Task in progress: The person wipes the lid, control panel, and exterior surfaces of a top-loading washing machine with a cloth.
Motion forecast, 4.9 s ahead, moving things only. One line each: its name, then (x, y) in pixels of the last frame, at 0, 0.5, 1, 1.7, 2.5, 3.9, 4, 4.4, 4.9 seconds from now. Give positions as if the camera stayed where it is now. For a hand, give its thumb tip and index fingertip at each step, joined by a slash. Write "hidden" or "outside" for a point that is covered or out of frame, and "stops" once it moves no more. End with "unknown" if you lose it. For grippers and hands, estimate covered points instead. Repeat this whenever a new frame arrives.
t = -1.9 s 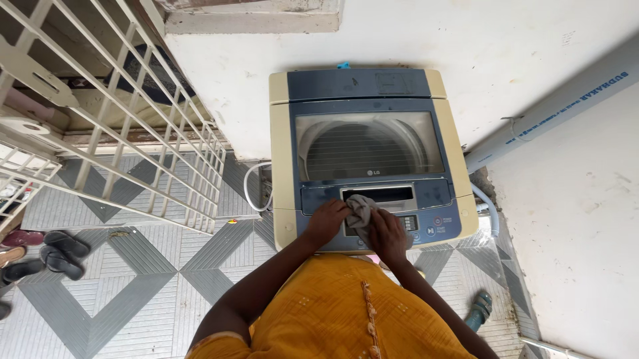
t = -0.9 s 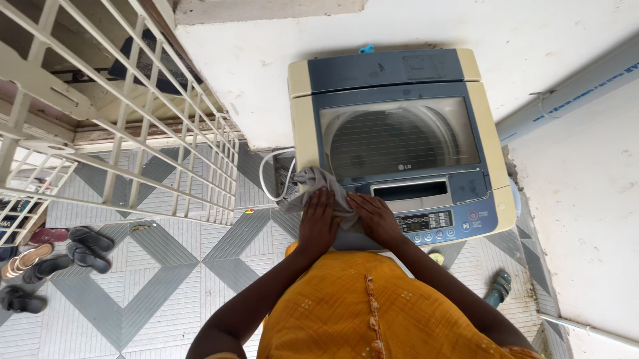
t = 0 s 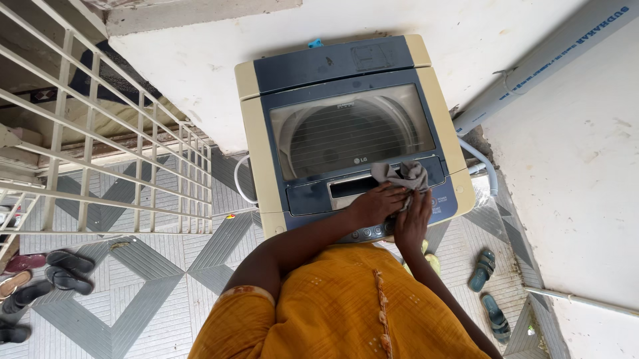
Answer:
grey cleaning cloth: (402, 178) (299, 187) (289, 157) (247, 94) (296, 171) (233, 152) (239, 136) (245, 87) (378, 53)
left hand: (393, 208)/(407, 202) (302, 225)/(310, 215) (300, 187)/(293, 165) (262, 114)/(249, 94) (353, 194)/(364, 173) (256, 173)/(239, 158) (262, 164)/(238, 154) (266, 158)/(238, 149) (264, 159)/(237, 148)
right hand: (407, 208)/(419, 191) (318, 213)/(309, 191) (307, 182)/(299, 158) (264, 104)/(254, 85) (322, 187)/(301, 169) (250, 183)/(244, 157) (252, 162)/(246, 141) (254, 95)/(251, 79) (384, 60)/(389, 47)

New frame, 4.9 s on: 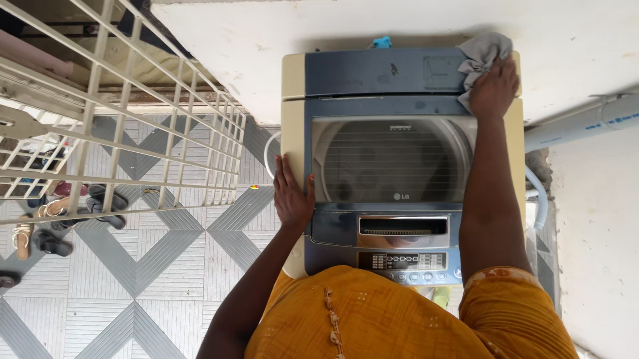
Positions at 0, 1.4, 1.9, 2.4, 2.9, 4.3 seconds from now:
grey cleaning cloth: (482, 62) (370, 255) (405, 215) (520, 203) (348, 197) (303, 79)
left hand: (311, 175)/(283, 156) (375, 195)/(367, 175) (358, 217)/(353, 192) (349, 221)/(345, 197) (343, 230)/(327, 199) (307, 204)/(300, 181)
right hand: (486, 74)/(499, 58) (375, 279)/(372, 256) (408, 242)/(409, 217) (528, 214)/(542, 199) (336, 235)/(331, 215) (290, 93)/(295, 72)

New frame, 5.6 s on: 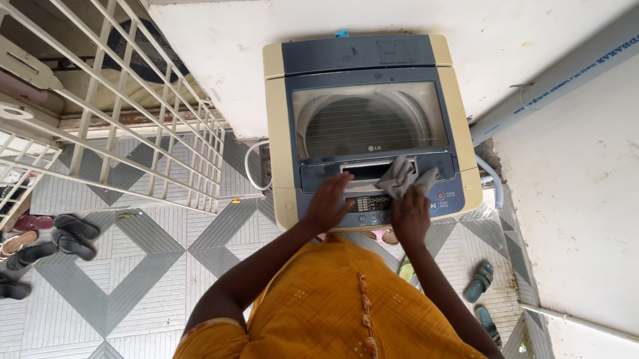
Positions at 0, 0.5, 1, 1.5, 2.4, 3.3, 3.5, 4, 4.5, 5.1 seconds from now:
grey cleaning cloth: (405, 179) (301, 188) (304, 189) (410, 187) (289, 214) (331, 202) (307, 193) (289, 117) (281, 72) (278, 73)
left hand: (351, 203)/(349, 176) (283, 201)/(278, 190) (309, 205)/(310, 193) (414, 208)/(421, 199) (290, 228)/(290, 216) (327, 221)/(337, 210) (304, 217)/(307, 198) (288, 133)/(281, 113) (276, 81)/(267, 66) (276, 79)/(270, 65)
right hand: (396, 199)/(409, 187) (336, 205)/(333, 185) (334, 202)/(326, 192) (436, 213)/(433, 201) (304, 221)/(296, 210) (351, 225)/(348, 208) (317, 223)/(314, 198) (292, 137)/(290, 115) (279, 79)/(276, 60) (282, 77)/(281, 62)

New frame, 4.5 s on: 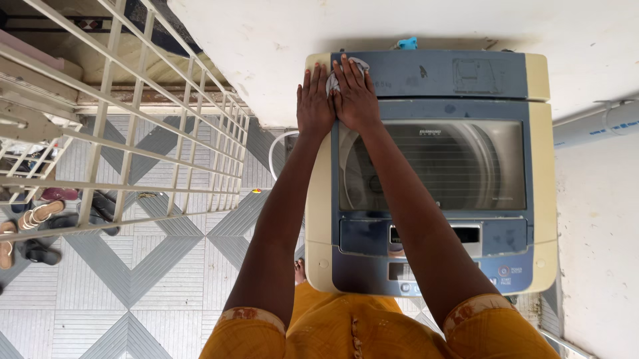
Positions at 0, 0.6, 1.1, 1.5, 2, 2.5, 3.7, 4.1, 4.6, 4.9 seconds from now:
grey cleaning cloth: (339, 79) (334, 77) (345, 138) (363, 235) (447, 248) (507, 290) (455, 222) (523, 255) (433, 211) (353, 213)
left hand: (331, 90)/(321, 67) (330, 84)/(324, 64) (324, 160)/(322, 136) (338, 261)/(341, 237) (424, 280)/(441, 260) (455, 298)/(483, 291) (427, 247)/(449, 228) (485, 276)/(518, 268) (382, 240)/(412, 218) (319, 256)/(332, 232)
right hand: (335, 89)/(335, 62) (339, 85)/(341, 64) (339, 167)/(333, 142) (356, 269)/(353, 246) (434, 287)/(446, 265) (470, 309)/(503, 297) (454, 252)/(461, 229) (517, 282)/(527, 262) (418, 232)/(432, 204) (343, 244)/(340, 213)

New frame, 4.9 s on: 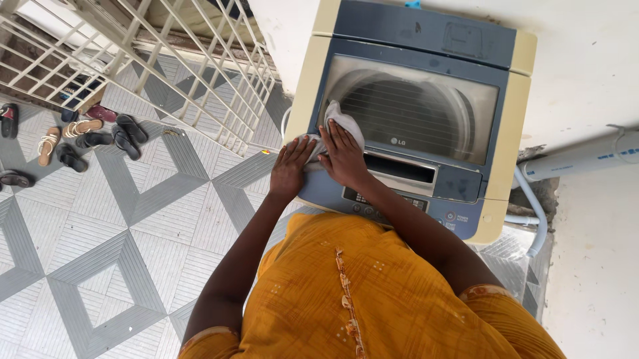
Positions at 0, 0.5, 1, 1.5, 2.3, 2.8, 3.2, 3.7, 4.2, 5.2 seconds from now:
grey cleaning cloth: (334, 130) (336, 98) (343, 54) (348, 35) (490, 103) (458, 177) (336, 166) (430, 145) (402, 97) (498, 54)
left hand: (298, 164)/(313, 142) (316, 125)/(319, 97) (328, 74)/(327, 48) (338, 47)/(316, 24) (340, 87)/(325, 61) (338, 124)/(327, 96) (333, 124)/(324, 105) (341, 108)/(325, 86) (345, 108)/(327, 81) (337, 105)/(324, 77)
right hand: (320, 155)/(324, 127) (326, 114)/(329, 87) (337, 69)/(335, 44) (366, 31)/(372, 11) (501, 119)/(520, 100) (455, 208)/(473, 188) (333, 188)/(332, 161) (455, 159)/(466, 133) (407, 97)/(413, 68) (519, 55)/(540, 40)

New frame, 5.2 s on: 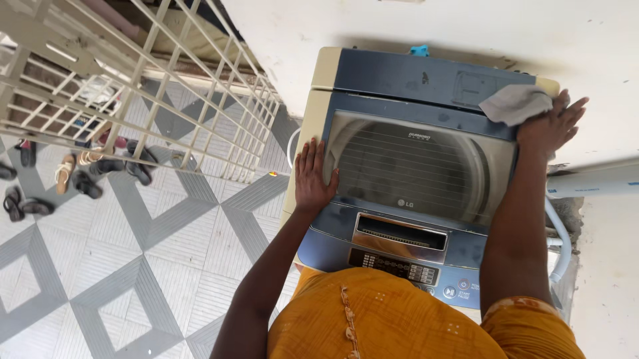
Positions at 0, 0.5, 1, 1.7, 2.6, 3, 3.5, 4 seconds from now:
grey cleaning cloth: (517, 105) (517, 185) (485, 274) (342, 231) (479, 197) (334, 156) (495, 162) (413, 77)
left hand: (335, 169)/(320, 140) (339, 174)/(324, 145) (343, 184)/(332, 158) (320, 200)/(312, 170) (330, 201)/(320, 176) (315, 199)/(300, 173) (319, 198)/(306, 174) (317, 192)/(308, 170)
right hand: (543, 110)/(568, 93) (537, 221)/(545, 203) (473, 293)/(484, 291) (308, 245)/(306, 220) (467, 198)/(484, 182) (319, 187)/(310, 165) (509, 157)/(543, 142) (424, 63)/(433, 37)

